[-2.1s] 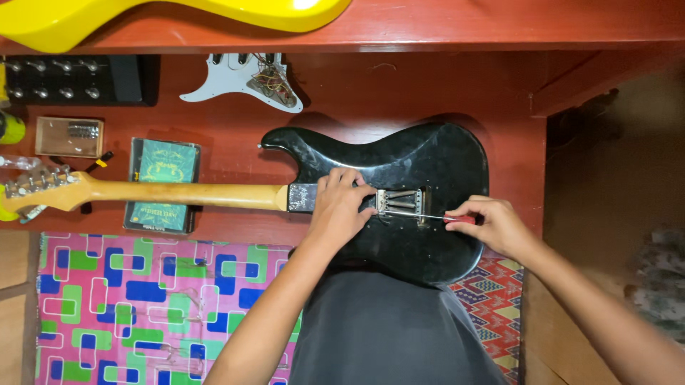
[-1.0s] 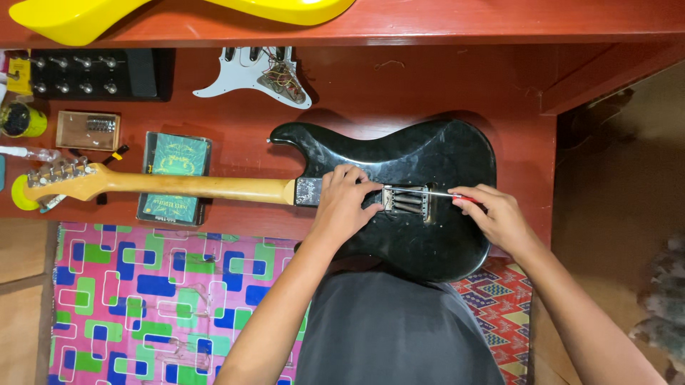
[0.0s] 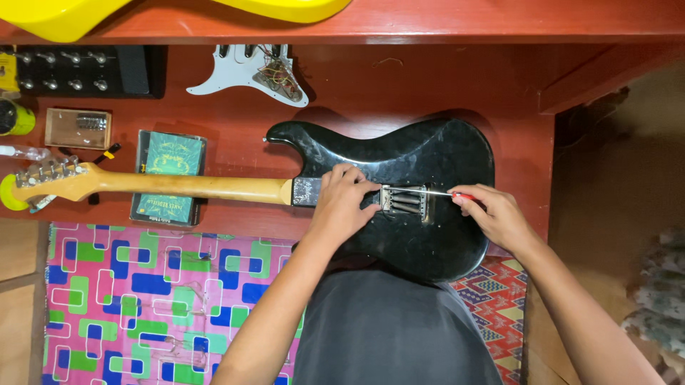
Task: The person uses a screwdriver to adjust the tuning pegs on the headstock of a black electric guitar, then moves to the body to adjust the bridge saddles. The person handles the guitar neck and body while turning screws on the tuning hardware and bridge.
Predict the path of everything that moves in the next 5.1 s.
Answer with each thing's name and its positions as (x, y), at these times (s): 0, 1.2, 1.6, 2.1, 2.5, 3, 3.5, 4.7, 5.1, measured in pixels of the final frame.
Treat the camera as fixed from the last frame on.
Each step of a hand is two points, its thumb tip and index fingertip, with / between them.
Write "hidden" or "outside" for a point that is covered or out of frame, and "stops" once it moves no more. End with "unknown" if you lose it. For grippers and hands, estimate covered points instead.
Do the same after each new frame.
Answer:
red-handled screwdriver: (446, 194) (445, 193) (447, 190) (447, 195) (448, 193) (449, 193) (447, 194) (445, 215) (444, 216)
right hand: (458, 201)/(450, 190) (462, 195)/(454, 197) (458, 200)/(454, 180) (463, 197)/(462, 206) (460, 203)/(458, 189) (465, 201)/(459, 188) (464, 200)/(454, 186) (458, 221)/(448, 208) (456, 220)/(445, 210)

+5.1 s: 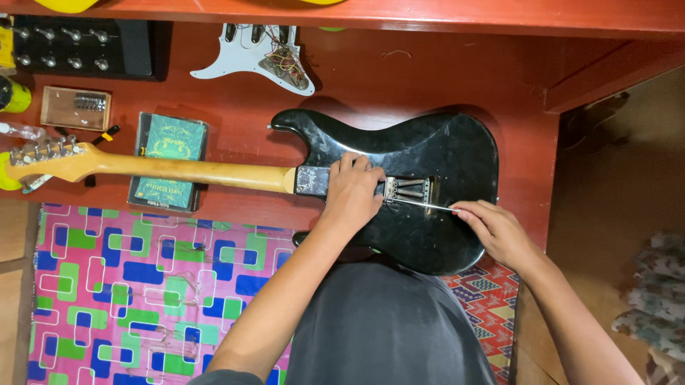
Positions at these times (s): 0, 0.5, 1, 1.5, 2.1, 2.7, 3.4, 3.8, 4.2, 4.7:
red-handled screwdriver: (447, 209) (448, 204) (450, 209) (452, 191) stops
right hand: (459, 213)/(449, 203) (459, 214)/(457, 199) (464, 218)/(457, 211) (462, 196)/(458, 186) (464, 191)/(461, 183) (464, 188)/(459, 181) stops

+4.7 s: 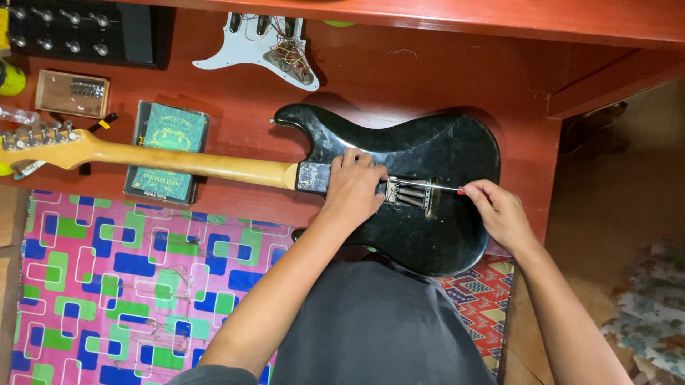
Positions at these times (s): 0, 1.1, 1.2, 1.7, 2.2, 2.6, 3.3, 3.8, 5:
red-handled screwdriver: (454, 189) (453, 188) (454, 187) (454, 190) (453, 195) (450, 214) (448, 213) (448, 212) (465, 205)
right hand: (467, 188)/(463, 187) (466, 184)/(462, 188) (467, 184)/(461, 187) (465, 199)/(464, 184) (465, 200)/(459, 199) (464, 217)/(456, 208) (460, 214)/(455, 208) (461, 213)/(456, 209) (469, 218)/(477, 209)

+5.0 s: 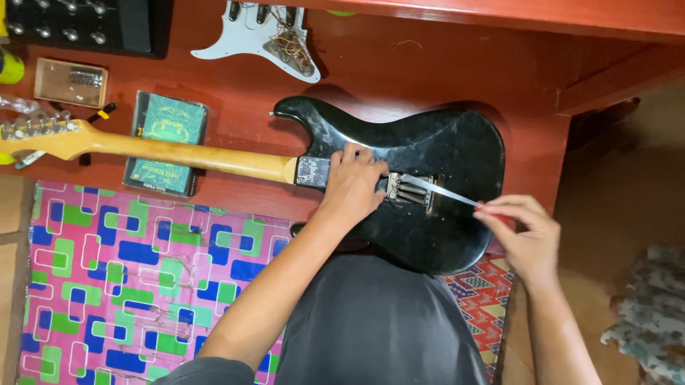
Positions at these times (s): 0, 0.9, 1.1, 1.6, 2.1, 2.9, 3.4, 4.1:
red-handled screwdriver: (470, 202) (453, 193) (455, 192) (454, 191) (455, 192) (451, 207) stops
right hand: (474, 216)/(483, 207) (470, 191)/(459, 188) (472, 190)/(461, 186) (471, 188)/(461, 186) (464, 193)/(460, 187) (471, 204)/(462, 203) (471, 203)/(463, 205) (459, 220)/(463, 217)

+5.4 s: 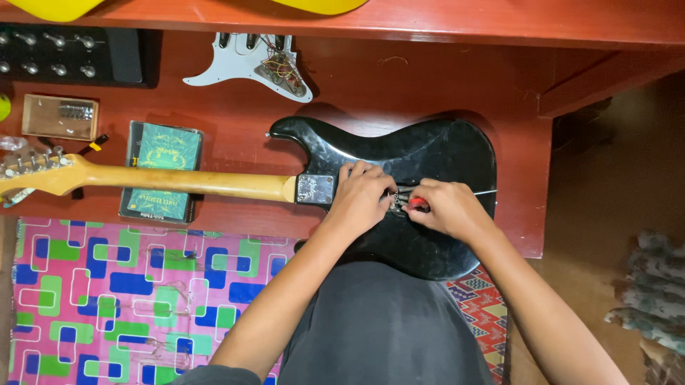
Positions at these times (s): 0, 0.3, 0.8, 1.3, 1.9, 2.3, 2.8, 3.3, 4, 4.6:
red-handled screwdriver: (449, 198) (449, 199) (452, 196) (448, 199) (447, 188) (447, 187) (446, 204) (447, 204) (446, 204) (486, 182)
left hand: (391, 201)/(391, 193) (380, 197)/(383, 192) (379, 207)/(378, 193) stops
right hand: (410, 217)/(417, 206) (412, 212)/(416, 207) (468, 183)/(446, 190) (470, 188)/(447, 196) (457, 176)/(450, 174) (459, 190)/(462, 176) (463, 197)/(461, 196) (466, 197)/(464, 198) (462, 196)/(458, 196) (475, 187)/(475, 176)

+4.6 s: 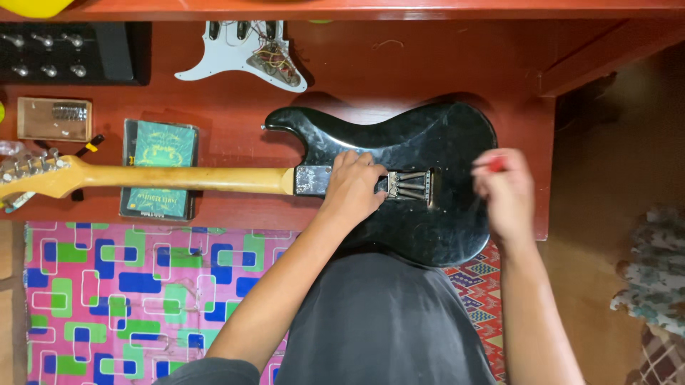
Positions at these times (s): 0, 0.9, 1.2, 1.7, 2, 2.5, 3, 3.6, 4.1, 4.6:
red-handled screwdriver: (490, 167) (444, 192) (466, 199) (465, 212) (456, 207) (448, 189) (432, 189) (443, 183) (424, 206) (440, 189)
bunch of metal tremolo springs: (412, 185) (405, 184) (415, 186) (419, 186) (422, 191) (414, 184) (395, 184) (371, 185) (390, 189) (371, 198)
left hand: (385, 196)/(383, 176) (393, 192)/(394, 183) (404, 190)/(398, 192) (408, 201)/(410, 192) (412, 192)/(412, 189) (379, 180)/(389, 172) (401, 186)/(396, 186) (374, 171)/(368, 184) (393, 181)/(393, 197) (369, 178)/(380, 201)
right hand: (480, 172)/(479, 161) (408, 202)/(416, 191) (432, 202)/(435, 190) (433, 215)/(434, 207) (438, 208)/(434, 194) (428, 198)/(432, 189) (409, 194)/(407, 181) (409, 191)/(413, 176) (390, 205)/(396, 199) (432, 195)/(435, 187)

